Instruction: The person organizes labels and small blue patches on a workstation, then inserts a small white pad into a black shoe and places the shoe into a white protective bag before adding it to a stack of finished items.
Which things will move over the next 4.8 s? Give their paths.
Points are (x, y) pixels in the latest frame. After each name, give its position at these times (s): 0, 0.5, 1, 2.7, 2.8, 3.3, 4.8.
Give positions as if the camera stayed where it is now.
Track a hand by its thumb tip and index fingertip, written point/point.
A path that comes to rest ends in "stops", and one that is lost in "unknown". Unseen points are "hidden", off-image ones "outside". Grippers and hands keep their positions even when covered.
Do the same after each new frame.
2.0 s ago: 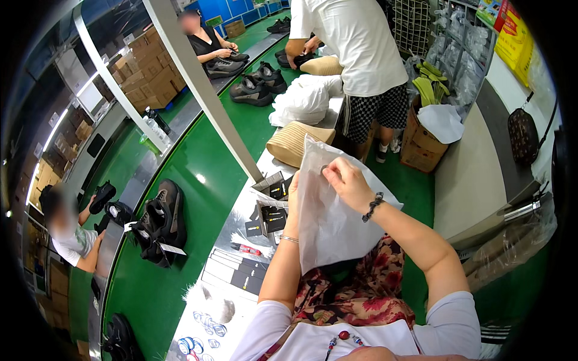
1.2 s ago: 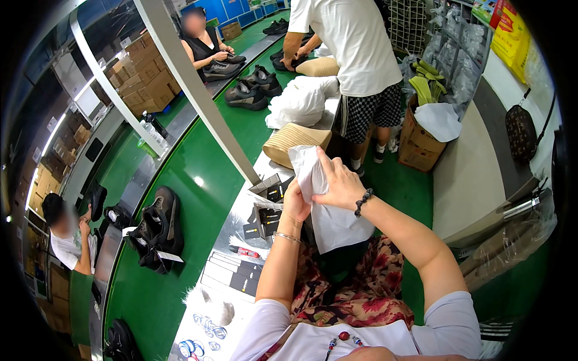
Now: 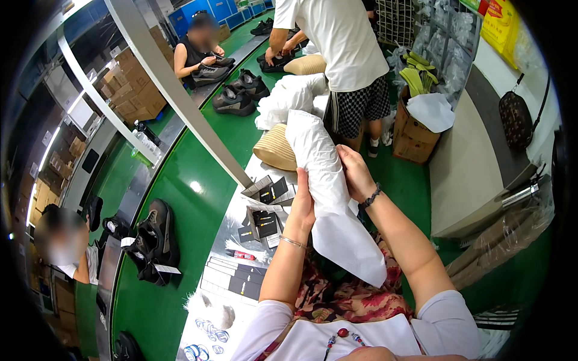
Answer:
shoe in white protective bag: (322, 171) (303, 170) (293, 166) (299, 161) (295, 162) (316, 156) (302, 133)
left hand: (298, 167)/(325, 162) (293, 164)/(301, 156) (289, 163)/(301, 154) (307, 172)/(303, 161) (302, 170)/(301, 160) (300, 166)/(271, 167) (294, 166)/(275, 148)
right hand: (340, 147)/(328, 151) (338, 193)/(331, 155) (332, 182)/(336, 171) (346, 163)/(336, 161) (333, 174)/(335, 158) (329, 185)/(348, 164) (311, 139)/(316, 127)

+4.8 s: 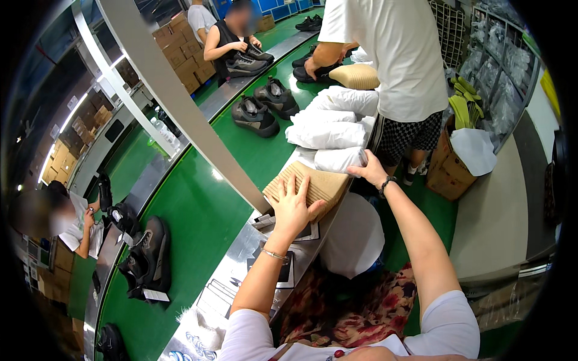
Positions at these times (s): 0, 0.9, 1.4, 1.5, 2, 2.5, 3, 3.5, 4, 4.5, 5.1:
shoe in white protective bag: (340, 160) (343, 145) (339, 141) (344, 137) (338, 157) (332, 155) stops
stack of tan cardboard shoe inserts: (309, 187) (309, 186) (309, 185) (308, 185) (308, 185) (310, 189) (294, 194) (305, 188) (301, 193) (289, 194) (298, 194)
right hand: (348, 169)/(356, 154) (369, 165)/(372, 133) (367, 162)/(364, 134) (373, 156)/(369, 130) (360, 145)/(358, 147) (352, 143)/(360, 142) (312, 202)/(308, 183) (287, 201)/(285, 182) (295, 204)/(300, 180) (300, 188)/(303, 163) (329, 201)/(310, 179)

